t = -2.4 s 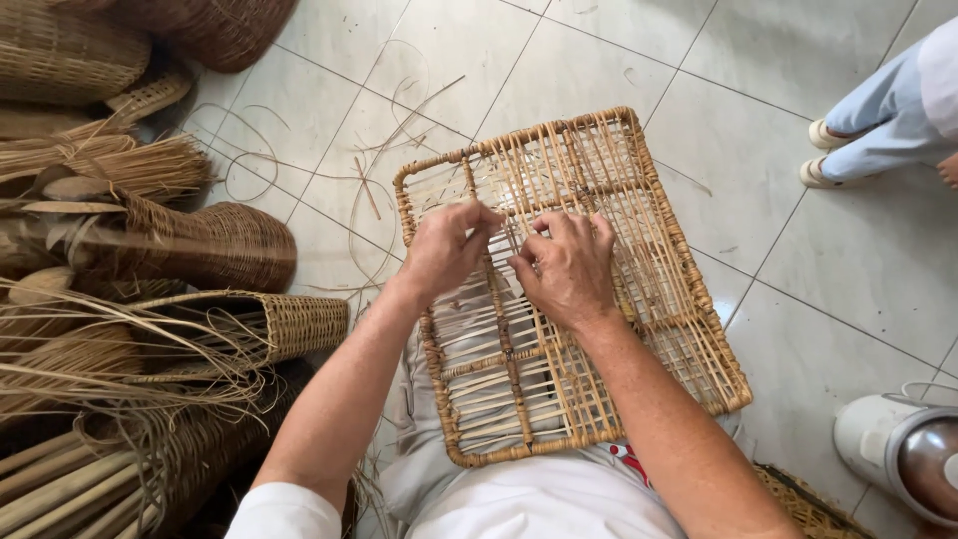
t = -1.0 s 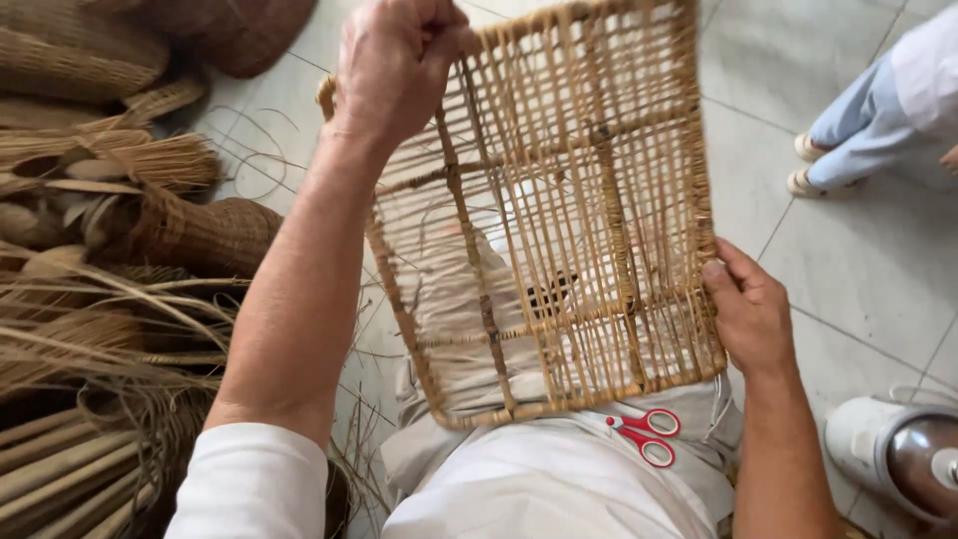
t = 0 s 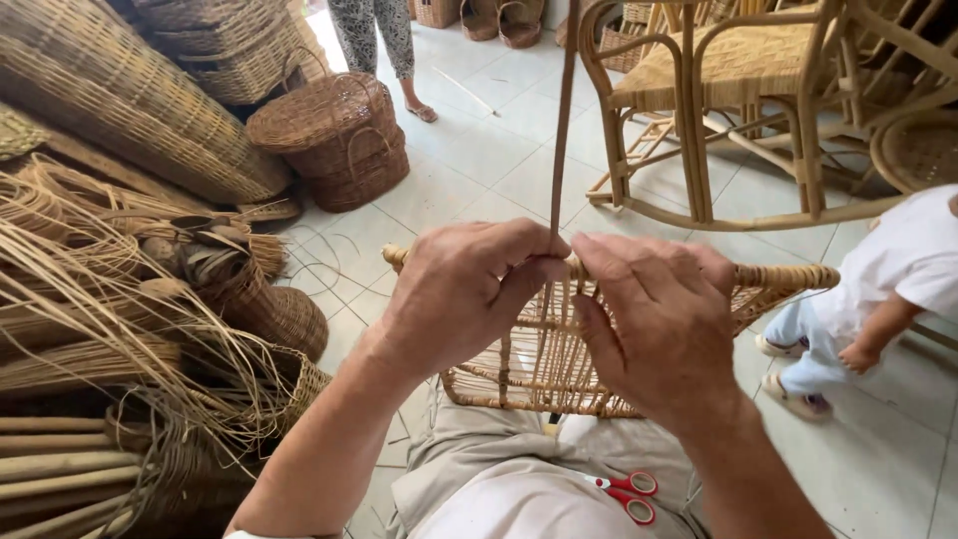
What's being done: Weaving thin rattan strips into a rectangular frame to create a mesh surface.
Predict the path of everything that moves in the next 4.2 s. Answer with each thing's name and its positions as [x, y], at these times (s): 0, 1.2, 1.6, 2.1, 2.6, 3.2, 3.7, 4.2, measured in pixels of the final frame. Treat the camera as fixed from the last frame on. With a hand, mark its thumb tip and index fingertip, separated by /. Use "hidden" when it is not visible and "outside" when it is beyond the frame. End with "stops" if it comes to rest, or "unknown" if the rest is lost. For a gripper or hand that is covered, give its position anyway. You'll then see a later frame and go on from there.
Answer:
rectangular woven rattan frame: [584, 329] [569, 453] [574, 384] [567, 356] [561, 339] [583, 338] [589, 360] [606, 403]
thin rattan strip: [564, 120] [506, 491] [513, 465] [537, 199] [565, 289] [533, 207] [609, 248] [527, 278]
left hand: [562, 265]/[553, 264] outside [549, 315]/[558, 325] [534, 261]/[531, 261] [573, 257]/[554, 264] [571, 263]/[556, 261] [574, 308]/[554, 323] [542, 406]/[533, 397]
right hand: [575, 292]/[575, 236] outside [577, 329]/[587, 312] [529, 303]/[554, 275] [580, 280]/[573, 261] [572, 276]/[562, 259] [535, 348]/[580, 320] [541, 480]/[571, 448]

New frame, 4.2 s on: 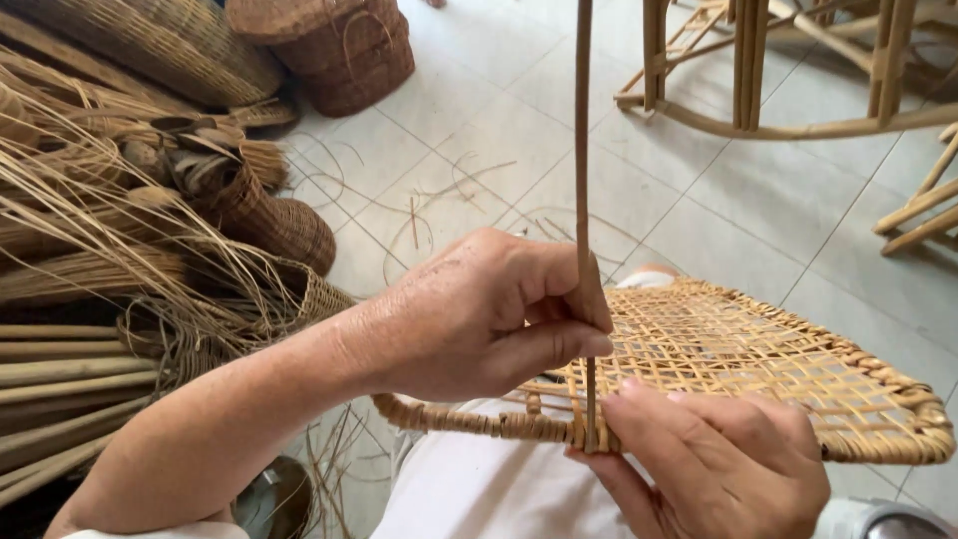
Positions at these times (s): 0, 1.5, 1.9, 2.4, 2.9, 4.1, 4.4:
rectangular woven rattan frame: [659, 352] [630, 357] [618, 345] [614, 343] [652, 340] [669, 311] [673, 311]
thin rattan strip: [582, 195] [565, 223] [536, 209] [663, 290] [585, 205] [708, 183] [696, 201]
left hand: [589, 353]/[579, 343] [582, 299]/[574, 297] [508, 151]/[540, 136] [493, 122]/[494, 51] [596, 300]/[630, 319] [578, 255]/[631, 226] [619, 379]/[662, 311]
right hand: [574, 431]/[613, 401] [587, 447]/[612, 418] [594, 431]/[619, 404] [595, 424]/[618, 406] [593, 412]/[613, 393] [609, 354]/[631, 342] [593, 341]/[621, 335]

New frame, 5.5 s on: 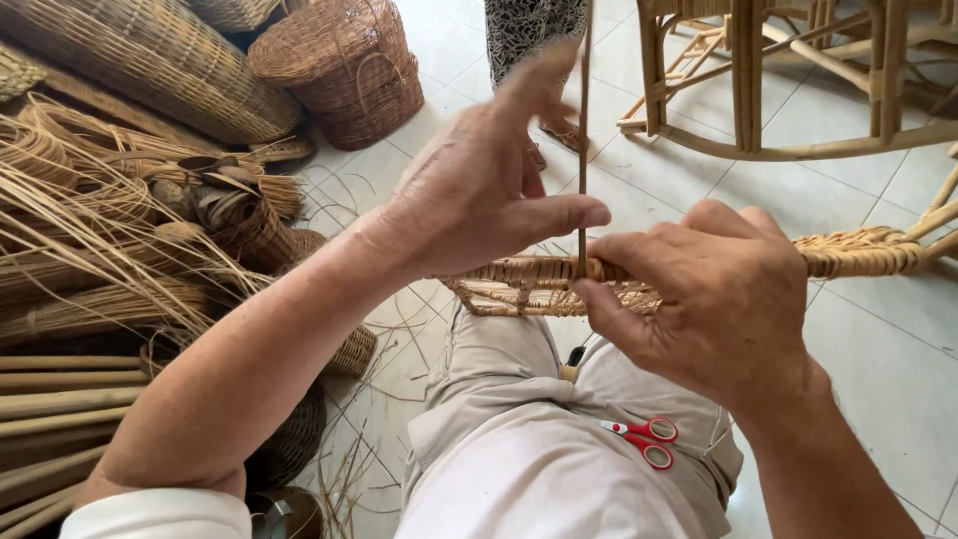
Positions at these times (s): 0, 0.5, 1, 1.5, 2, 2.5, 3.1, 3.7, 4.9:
rectangular woven rattan frame: [614, 287] [627, 305] [622, 347] [655, 376] [657, 386] [631, 377] [613, 350] [609, 345] [586, 266]
thin rattan strip: [584, 135] [554, 203] [531, 225] [620, 383] [620, 385] [687, 324] [515, 271] [536, 321] [592, 70]
left hand: [599, 221]/[582, 37] [516, 128]/[532, 118] [455, 31]/[460, 37] [609, 323]/[647, 311] [588, 334]/[652, 326] [639, 318]/[674, 286] [550, 241]/[583, 219] [541, 274]/[578, 253] [560, 226]/[536, 79]
right hand: [583, 267]/[593, 252] [591, 345]/[599, 321] [595, 435]/[602, 399] [582, 461]/[591, 413] [586, 465]/[592, 426] [584, 460]/[596, 414] [589, 432]/[591, 397] [584, 428]/[593, 391] [580, 246]/[603, 136]

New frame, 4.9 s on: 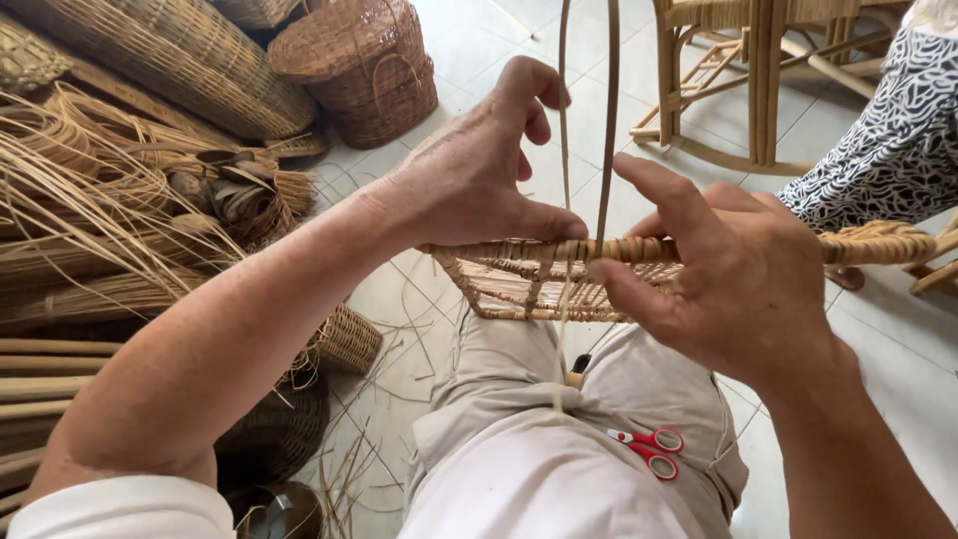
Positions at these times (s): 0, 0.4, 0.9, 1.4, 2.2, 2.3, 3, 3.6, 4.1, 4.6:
rectangular woven rattan frame: [599, 284] [599, 281] [605, 273] [606, 243] [579, 269] [573, 274] [569, 258] [578, 261] [583, 269] [589, 282]
thin rattan strip: [611, 90] [587, 93] [584, 76] [556, 223] [534, 277] [526, 322] [573, 265] [564, 259] [563, 276] [578, 298]
left hand: [573, 243]/[554, 96] [567, 221]/[572, 226] [557, 242]/[556, 214] [543, 347]/[539, 345] [540, 284]/[521, 252] [527, 283]/[518, 261] [571, 306]/[595, 311] [568, 282]/[585, 295] [557, 316]/[560, 342] [585, 341]/[566, 333]
right hand: [593, 263]/[620, 155] [594, 251]/[613, 171] [583, 225]/[615, 194] [586, 162]/[571, 86] [577, 227]/[575, 202] [578, 236]/[573, 212] [579, 233]/[562, 200] [579, 241]/[563, 206] [582, 232]/[586, 219] [596, 248]/[591, 229]

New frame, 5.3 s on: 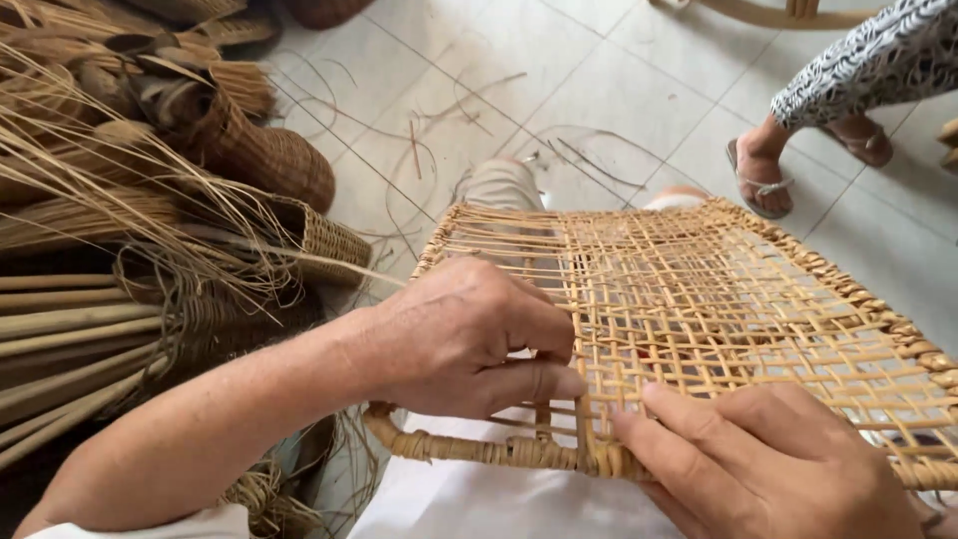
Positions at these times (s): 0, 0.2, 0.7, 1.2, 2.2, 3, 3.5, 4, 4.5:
rectangular woven rattan frame: [644, 314] [634, 306] [641, 312] [648, 321] [661, 329] [639, 323] [658, 319] [647, 287] [648, 278]
thin rattan strip: [359, 271] [360, 278] [365, 258] [283, 286] [346, 232] [347, 291] [330, 220] [607, 258] [599, 164]
left hand: [566, 389]/[541, 377] [561, 396]/[536, 388] [573, 355]/[551, 345] [560, 425]/[518, 445] [627, 388]/[574, 376] [569, 401]/[523, 384] [608, 353]/[551, 344] [640, 186]/[563, 179] [580, 111]/[589, 97]
right hand: [648, 458]/[631, 421] [651, 473]/[632, 430] [641, 447]/[613, 401] [599, 439]/[608, 412] [599, 473]/[628, 456] [612, 484]/[634, 467] [613, 446]/[627, 423] [614, 315]/[636, 326] [620, 297]/[638, 287]

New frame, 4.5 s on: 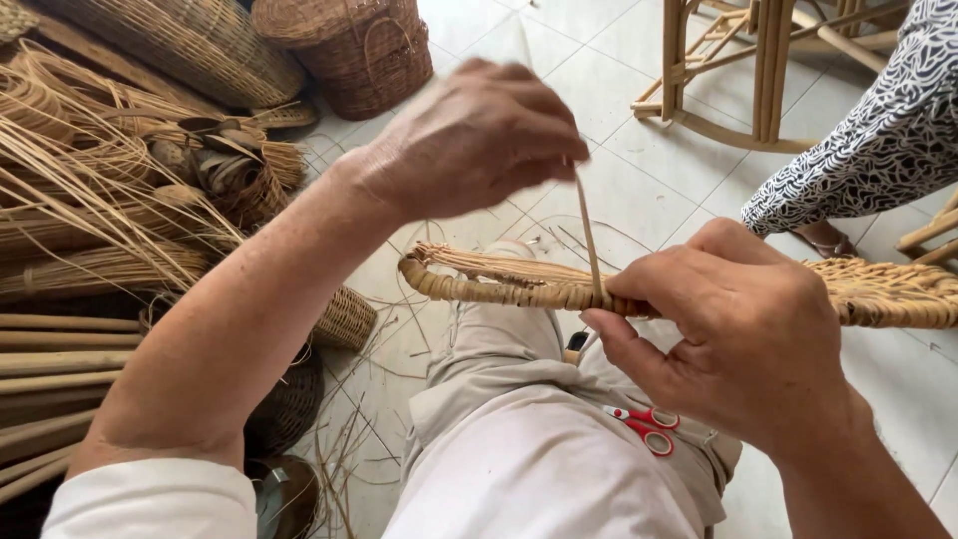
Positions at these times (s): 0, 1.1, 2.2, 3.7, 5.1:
rectangular woven rattan frame: [621, 292] [614, 286] [627, 254] [611, 251] [606, 254]
thin rattan strip: [584, 210] [806, 98] [683, 101] [522, 317] [590, 298]
left hand: [568, 170]/[575, 161] [637, 180]/[670, 162] [564, 194]/[630, 121] [499, 413]/[507, 354] [589, 360]/[577, 384]
right hand: [601, 308]/[614, 298] [611, 310]/[624, 300] [608, 204]/[636, 178] [603, 198]/[608, 188] [606, 210]/[608, 195]

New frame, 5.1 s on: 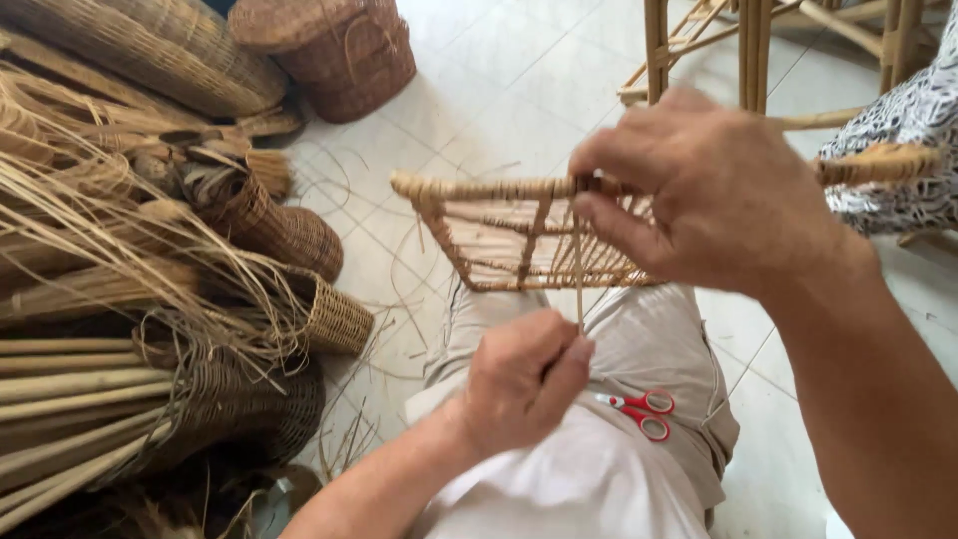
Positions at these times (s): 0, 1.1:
rectangular woven rattan frame: [591, 240] [593, 299]
thin rattan strip: [578, 284] [555, 379]
left hand: [581, 346]/[571, 371] [546, 345]/[512, 359]

